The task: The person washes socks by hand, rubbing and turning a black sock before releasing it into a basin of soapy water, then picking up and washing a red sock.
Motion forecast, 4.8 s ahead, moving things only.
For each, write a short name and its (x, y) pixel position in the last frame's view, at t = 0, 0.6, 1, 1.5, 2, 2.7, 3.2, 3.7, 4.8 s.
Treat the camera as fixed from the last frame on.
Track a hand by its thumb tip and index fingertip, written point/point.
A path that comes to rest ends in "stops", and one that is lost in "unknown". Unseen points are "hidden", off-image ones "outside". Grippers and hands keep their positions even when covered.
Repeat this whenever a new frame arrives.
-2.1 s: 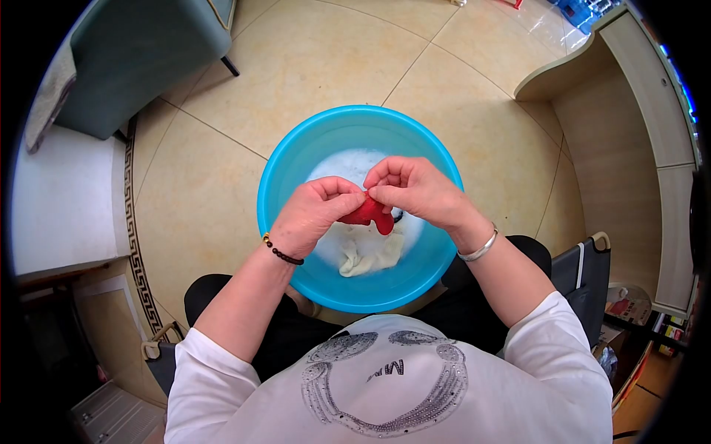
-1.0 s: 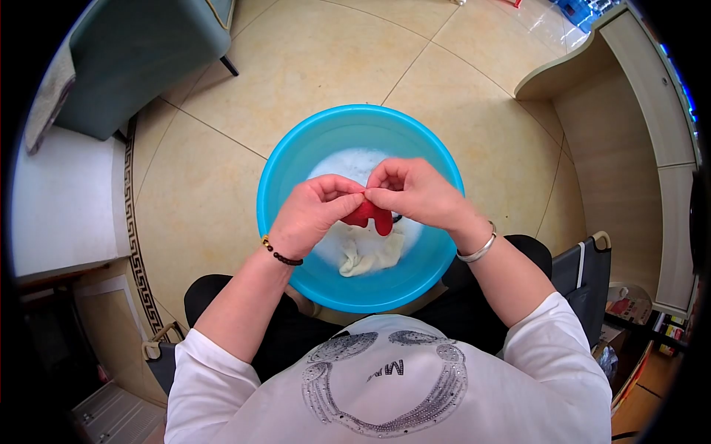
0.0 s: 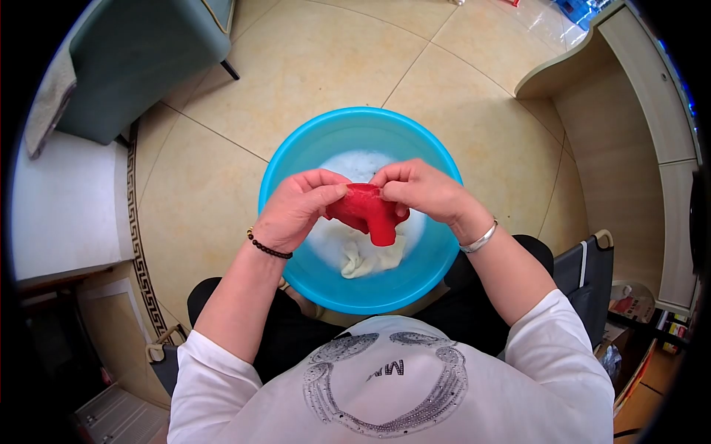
left hand: (340, 187)/(345, 186) (341, 179)/(345, 186) (350, 190)/(352, 194) (352, 191)/(359, 193) (348, 193)/(358, 191) (347, 185)/(359, 190) (352, 192)/(362, 193) (353, 191)/(363, 192) (362, 192)/(364, 192)
right hand: (385, 195)/(373, 202) (379, 198)/(372, 199) (371, 186)/(370, 194) (384, 185)/(373, 191) (378, 180)/(372, 189) (379, 181)/(373, 189) (379, 182)/(373, 190) (383, 174)/(376, 183) (383, 170)/(376, 178)

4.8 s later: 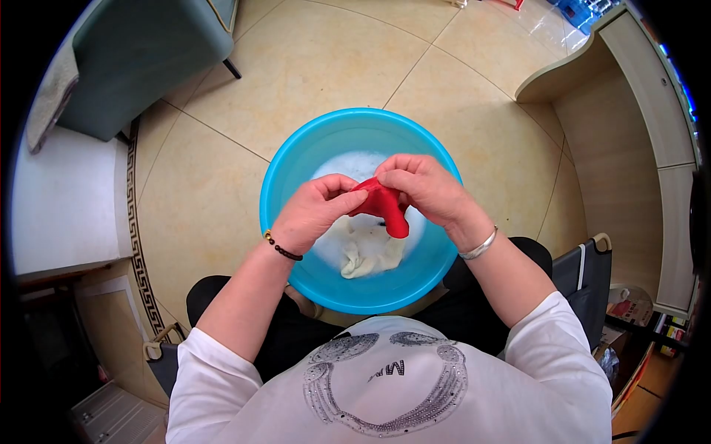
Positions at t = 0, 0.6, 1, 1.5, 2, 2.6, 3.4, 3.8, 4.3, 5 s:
left hand: (363, 194)/(365, 194) (356, 190)/(362, 190) (353, 182)/(361, 185) (359, 189)/(362, 190) (350, 179)/(358, 182) (363, 195)/(367, 192) (415, 126)/(411, 142) (354, 184)/(361, 193) (350, 160)/(366, 171) (358, 175)/(369, 182)
right hand: (385, 172)/(378, 180) (388, 168)/(380, 176) (378, 189)/(375, 199) (377, 190)/(369, 194) (374, 184)/(372, 192) (378, 168)/(373, 181) (388, 179)/(380, 189) (382, 172)/(373, 189) (382, 187)/(369, 191) (384, 172)/(373, 181)

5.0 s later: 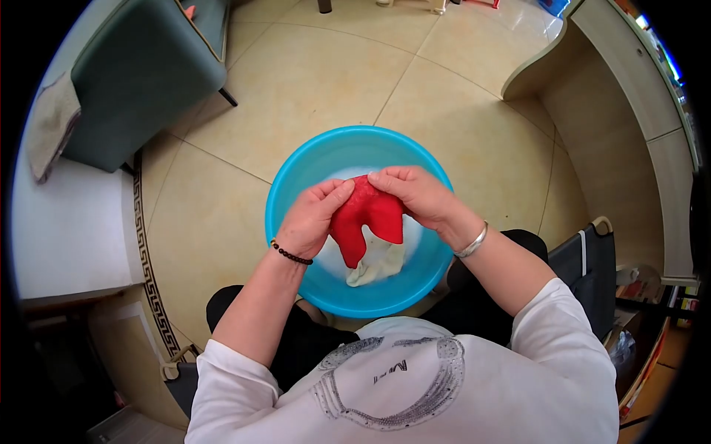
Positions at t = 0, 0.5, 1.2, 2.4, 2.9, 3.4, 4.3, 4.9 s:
red sock: (366, 208) (370, 202) (365, 195) (366, 198) (364, 201) (364, 201) (357, 195) (356, 209)
left hand: (348, 184)/(359, 190) (341, 169)/(359, 180) (349, 189)/(362, 191) (355, 199)/(360, 202) (346, 210)/(357, 203) (356, 205)/(357, 206) (338, 187)/(351, 196) (353, 198)/(358, 202)
right hand: (371, 179)/(363, 189) (375, 160)/(362, 180) (376, 159)/(368, 175) (377, 173)/(367, 184) (377, 172)/(365, 184) (377, 171)/(366, 183) (375, 179)/(377, 162) (370, 202)/(373, 195)

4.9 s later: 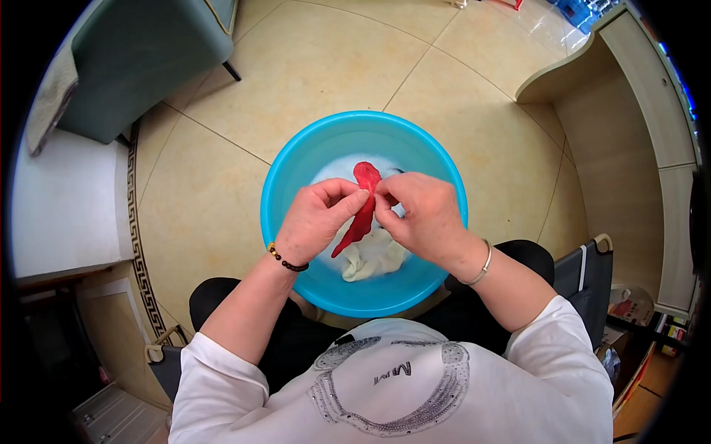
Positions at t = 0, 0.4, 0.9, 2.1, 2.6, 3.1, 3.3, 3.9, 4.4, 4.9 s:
red sock: (366, 205) (360, 201) (367, 204) (371, 195) (355, 202) (358, 204) (363, 206) (358, 203) (371, 195) (351, 180)
left hand: (363, 193)/(367, 198) (352, 183)/(364, 189) (363, 190)/(367, 191) (364, 194)/(375, 189) (345, 175)/(362, 177) (358, 186)/(363, 193) (365, 192)/(367, 196) (345, 180)/(365, 169) (345, 176)/(358, 176) (330, 171)/(342, 159)
right hand: (382, 199)/(386, 192) (377, 195)/(379, 190) (380, 191)/(387, 192) (395, 157)/(388, 164) (379, 184)/(376, 189) (379, 197)/(381, 192) (385, 192)/(388, 193) (384, 173)/(384, 163) (392, 161)/(381, 175) (363, 231)/(350, 212)

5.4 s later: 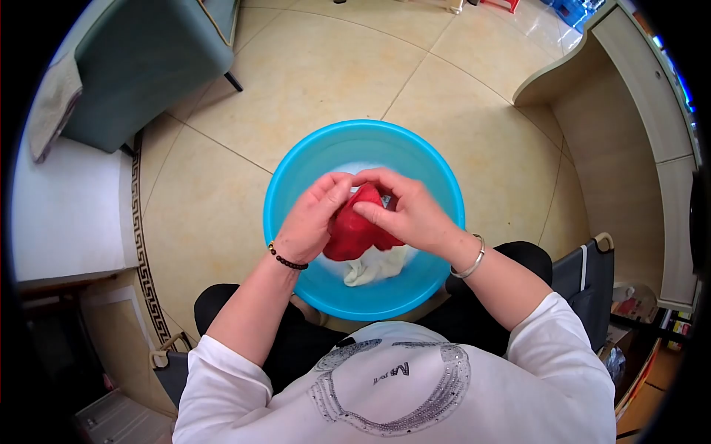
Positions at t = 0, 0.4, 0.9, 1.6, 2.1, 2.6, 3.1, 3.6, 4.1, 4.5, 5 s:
red sock: (358, 223) (363, 212) (367, 212) (356, 210) (360, 213) (356, 205) (360, 208) (356, 209) (365, 207) (365, 209) (362, 215)
left hand: (351, 188)/(366, 184) (354, 194)/(360, 198) (358, 200)/(367, 196) (349, 191)/(361, 191) (351, 189)/(361, 196) (341, 182)/(354, 189) (353, 191)/(360, 198) (342, 185)/(356, 194) (363, 201)/(366, 206) (360, 203)/(364, 204) (365, 207)/(371, 204)
right hand: (361, 212)/(360, 187) (374, 184)/(371, 195) (383, 172)/(376, 182) (384, 192)/(377, 191) (373, 188)/(376, 206) (390, 170)/(384, 183) (371, 204)/(377, 201) (382, 181)/(381, 193) (373, 192)/(374, 203) (376, 185)/(375, 198) (375, 191)/(378, 198)

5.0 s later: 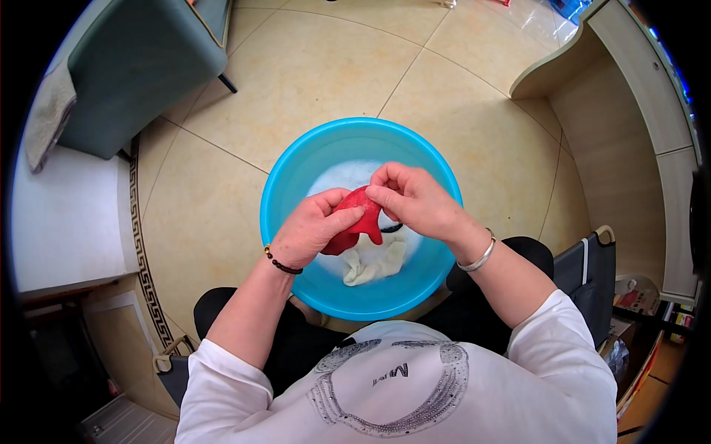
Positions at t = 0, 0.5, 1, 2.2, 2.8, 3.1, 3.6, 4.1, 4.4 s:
red sock: (358, 215) (354, 218) (352, 212) (359, 227) (361, 226) (359, 215) (359, 215) (366, 195) (348, 202)
left hand: (361, 207)/(366, 204) (349, 197)/(363, 199) (341, 189)/(358, 197) (358, 217)/(372, 206) (348, 207)/(357, 197) (341, 196)/(351, 191) (351, 204)/(357, 202) (343, 201)/(351, 198) (320, 180)/(336, 183)
right hand: (370, 191)/(373, 198) (371, 185)/(372, 170) (382, 181)/(378, 175) (364, 219)/(359, 200) (373, 194)/(378, 205) (377, 185)/(379, 199) (371, 185)/(368, 197) (400, 153)/(392, 160) (375, 182)/(376, 193)

